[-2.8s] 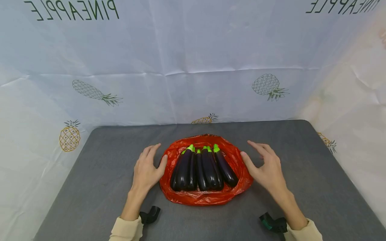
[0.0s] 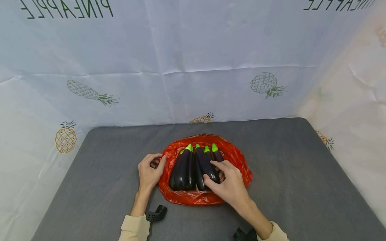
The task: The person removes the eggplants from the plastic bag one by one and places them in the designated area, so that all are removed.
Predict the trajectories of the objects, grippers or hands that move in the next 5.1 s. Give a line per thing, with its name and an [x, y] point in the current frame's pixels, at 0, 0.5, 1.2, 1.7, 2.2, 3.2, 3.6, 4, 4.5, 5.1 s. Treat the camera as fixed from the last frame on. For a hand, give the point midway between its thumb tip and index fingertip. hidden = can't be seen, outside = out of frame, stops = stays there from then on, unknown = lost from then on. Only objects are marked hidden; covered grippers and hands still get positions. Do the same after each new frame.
dark purple eggplant: [206, 164] [208, 161] [221, 145] [228, 139] [238, 136] [249, 137] [249, 140] [249, 143] stops
right hand: [207, 172] [210, 167] [222, 152] [230, 146] [241, 143] [253, 143] [253, 146] [254, 147] [252, 148] [251, 150]

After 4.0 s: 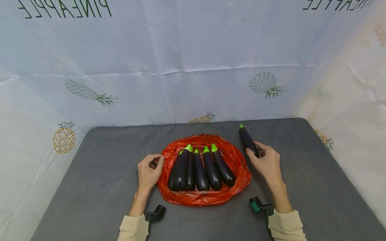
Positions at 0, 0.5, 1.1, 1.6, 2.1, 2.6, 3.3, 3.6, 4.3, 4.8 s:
right hand: [253, 147] [251, 148] [251, 150] [251, 150] [252, 149] [252, 146] [229, 150] [216, 157] [202, 165] [186, 174]

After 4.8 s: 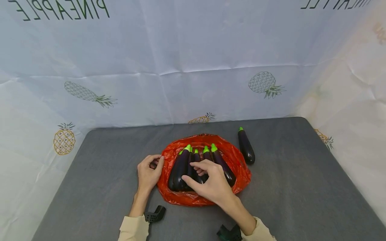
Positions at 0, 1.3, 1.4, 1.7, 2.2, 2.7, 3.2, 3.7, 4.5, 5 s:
dark purple eggplant: [182, 168] [182, 168] [182, 168] [182, 168] [181, 168] [180, 166] [180, 165] [180, 163] [184, 157] [195, 148]
right hand: [185, 174] [179, 174] [179, 175] [179, 175] [177, 176] [179, 177] [180, 174] [182, 172] [186, 167] [197, 158]

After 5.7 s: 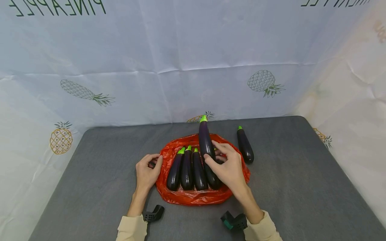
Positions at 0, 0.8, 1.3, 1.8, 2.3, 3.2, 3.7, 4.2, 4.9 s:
dark purple eggplant: [206, 140] [225, 131] [233, 130] [246, 129] [256, 130] [256, 139] [255, 142] stops
right hand: [208, 150] [229, 140] [238, 138] [250, 137] [262, 137] [264, 146] [261, 149] stops

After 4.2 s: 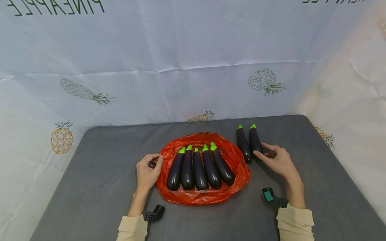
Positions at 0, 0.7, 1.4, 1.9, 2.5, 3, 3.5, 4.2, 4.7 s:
right hand: [259, 149] [261, 149] [261, 149] [262, 148] [264, 146] [263, 143] [258, 143] [245, 148] [231, 153]

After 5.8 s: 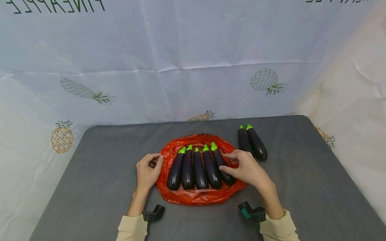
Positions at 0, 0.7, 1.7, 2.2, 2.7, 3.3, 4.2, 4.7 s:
dark purple eggplant: [222, 164] [222, 164] [222, 164] [222, 162] [221, 159] [221, 156] [224, 149] [225, 146]
right hand: [221, 164] [222, 170] [222, 170] [223, 168] [223, 165] [224, 162] [227, 155] [229, 152]

